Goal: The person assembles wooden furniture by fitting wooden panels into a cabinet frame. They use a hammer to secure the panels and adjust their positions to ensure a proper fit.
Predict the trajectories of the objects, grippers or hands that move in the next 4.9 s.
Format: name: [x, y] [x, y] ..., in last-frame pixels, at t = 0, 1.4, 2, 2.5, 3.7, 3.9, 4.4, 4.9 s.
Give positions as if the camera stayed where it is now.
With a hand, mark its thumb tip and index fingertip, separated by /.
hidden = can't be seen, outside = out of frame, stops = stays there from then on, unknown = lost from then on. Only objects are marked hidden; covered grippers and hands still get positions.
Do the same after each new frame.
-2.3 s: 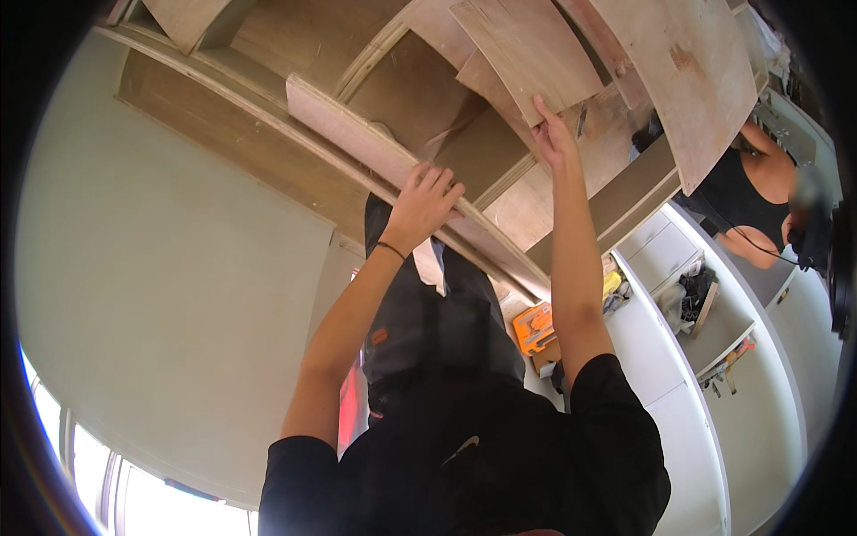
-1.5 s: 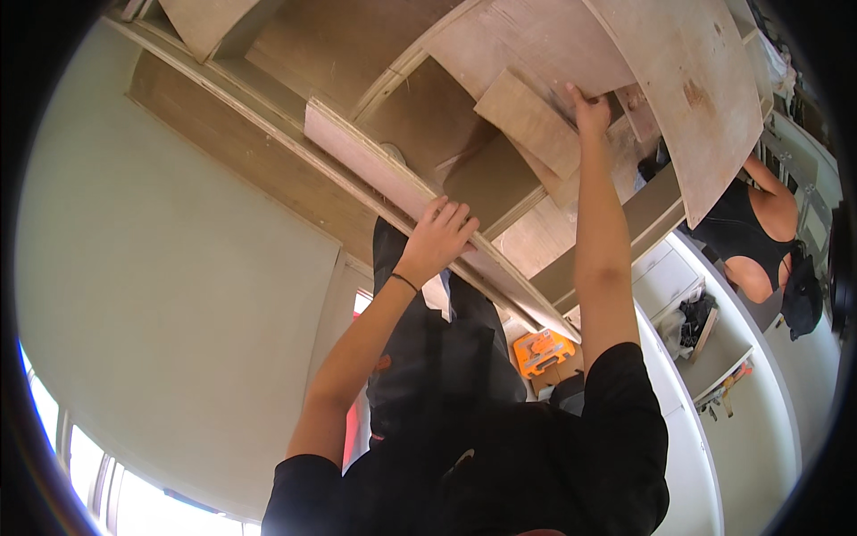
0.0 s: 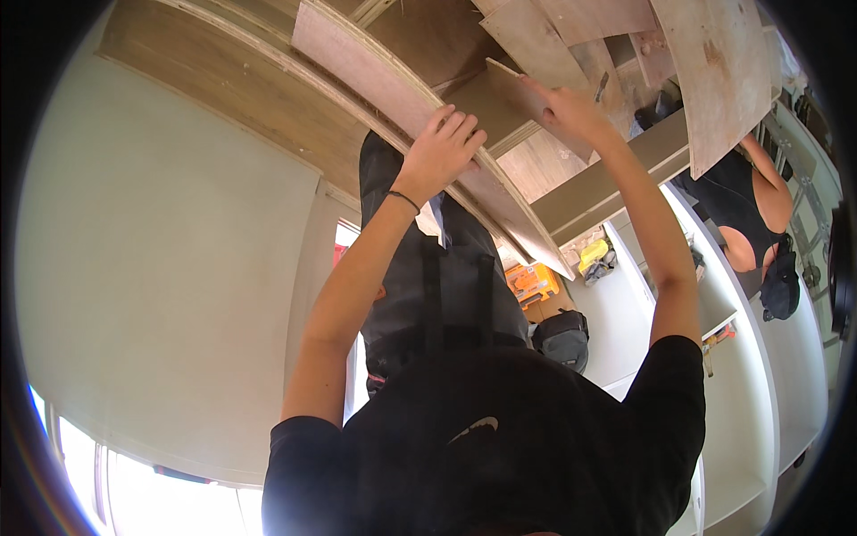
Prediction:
right hand: [548, 114]/[521, 76] [533, 118]/[514, 94] [546, 115]/[518, 85] [543, 116]/[518, 89] [550, 120]/[519, 88] [550, 122]/[520, 88] [551, 122]/[521, 91] [555, 128]/[526, 93]

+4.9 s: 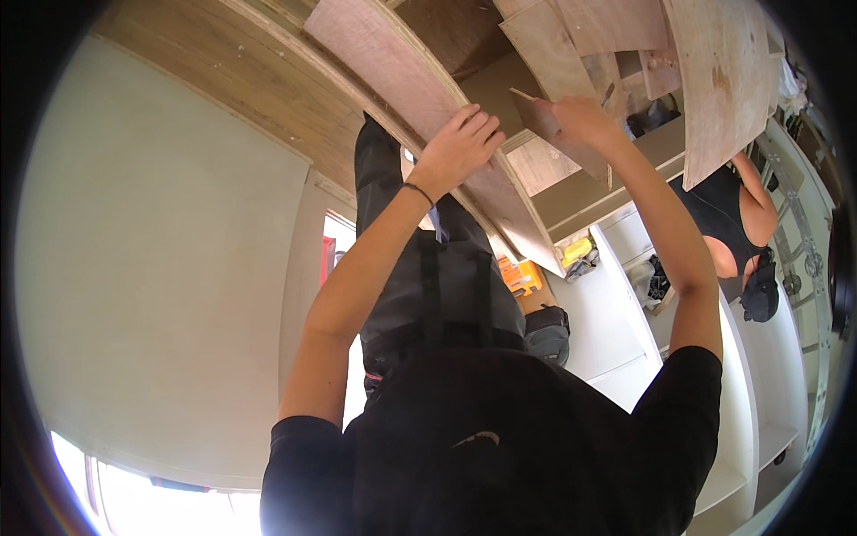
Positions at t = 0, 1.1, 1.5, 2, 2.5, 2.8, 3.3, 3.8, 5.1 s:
long plywood panel: [449, 135] [455, 133] [456, 134] [455, 135] [454, 135] [455, 129] [470, 140] [473, 140] [462, 137]
small rectangular plywood piece: [561, 133] [503, 67] [510, 62] [511, 66] [509, 68] [548, 63] [602, 66] [589, 47] [589, 47]
small rectangular plywood piece: [549, 52] [549, 52] [549, 52] [549, 52] [549, 52] [549, 52] [549, 52] [549, 52] [557, 71]
right hand: [561, 134]/[535, 97] [525, 97]/[531, 83] [530, 97]/[536, 83] [530, 98]/[538, 86] [531, 100]/[538, 86] [563, 86]/[575, 71] [613, 41]/[630, 23] [546, 132]/[543, 121] [564, 94]/[593, 85]

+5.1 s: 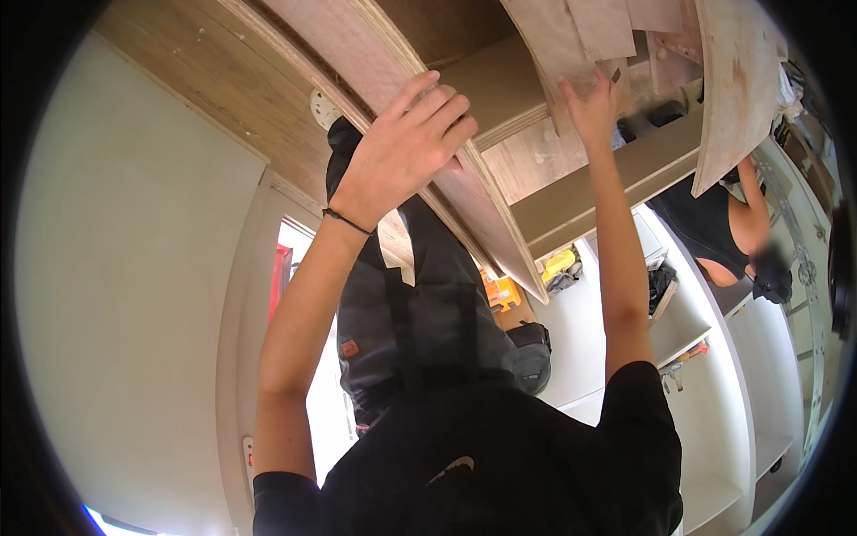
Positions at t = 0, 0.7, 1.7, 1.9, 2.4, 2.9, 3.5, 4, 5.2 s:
small rectangular plywood piece: [556, 40] [552, 37] [550, 121] [548, 139] [548, 130] [543, 119] [546, 136] [546, 130] [558, 124]
right hand: [557, 82]/[590, 73] [560, 77]/[585, 67] [590, 130]/[565, 82] [590, 135]/[563, 88] [589, 140]/[561, 93] [586, 139]/[561, 91] [587, 144]/[561, 97] [589, 138]/[564, 93] [587, 136]/[559, 92]

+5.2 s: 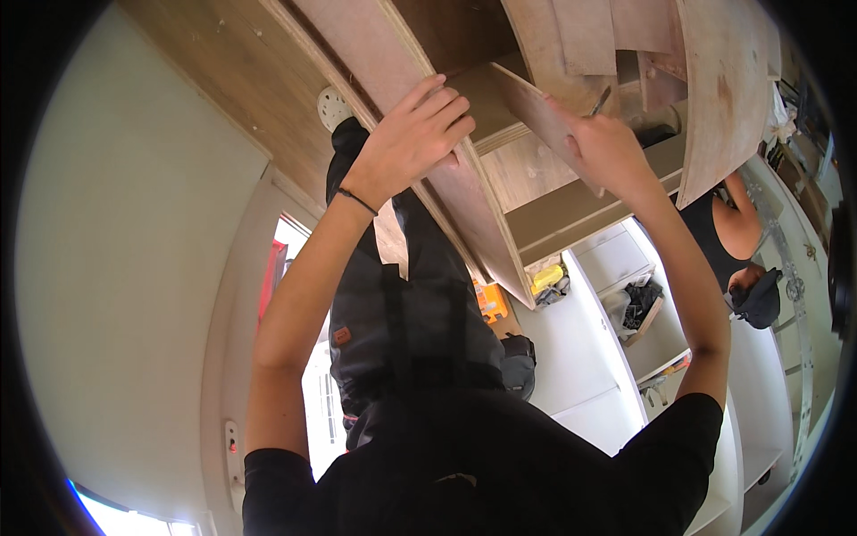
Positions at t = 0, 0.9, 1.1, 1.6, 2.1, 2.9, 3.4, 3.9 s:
long plywood panel: [423, 121] [435, 107] [464, 117] [456, 126] stops
square plywood panel: [644, 23] [644, 23] [644, 23] [644, 23] [644, 23] [589, 0] [599, 45] hidden
small rectangular plywood piece: [587, 35] [587, 35] [587, 35] [578, 28] [543, 100] [400, 74] [420, 74] hidden
small rectangular plywood piece: [550, 126] [569, 231] [504, 198] [476, 147] [531, 151] [397, 78] [412, 74] hidden
left hand: [451, 161]/[467, 124] [485, 84]/[470, 66] [498, 72]/[498, 52] [530, 35]/[586, 24] [539, 73]/[521, 53] [392, 66]/[400, 69] [385, 56]/[353, 50] unknown
right hand: [577, 144]/[553, 104] [554, 267]/[573, 254] [511, 229]/[529, 217] [462, 181]/[508, 161] [500, 177]/[539, 154] [593, 39]/[598, 42] [557, 139]/[570, 114] [691, 458]/[705, 413]

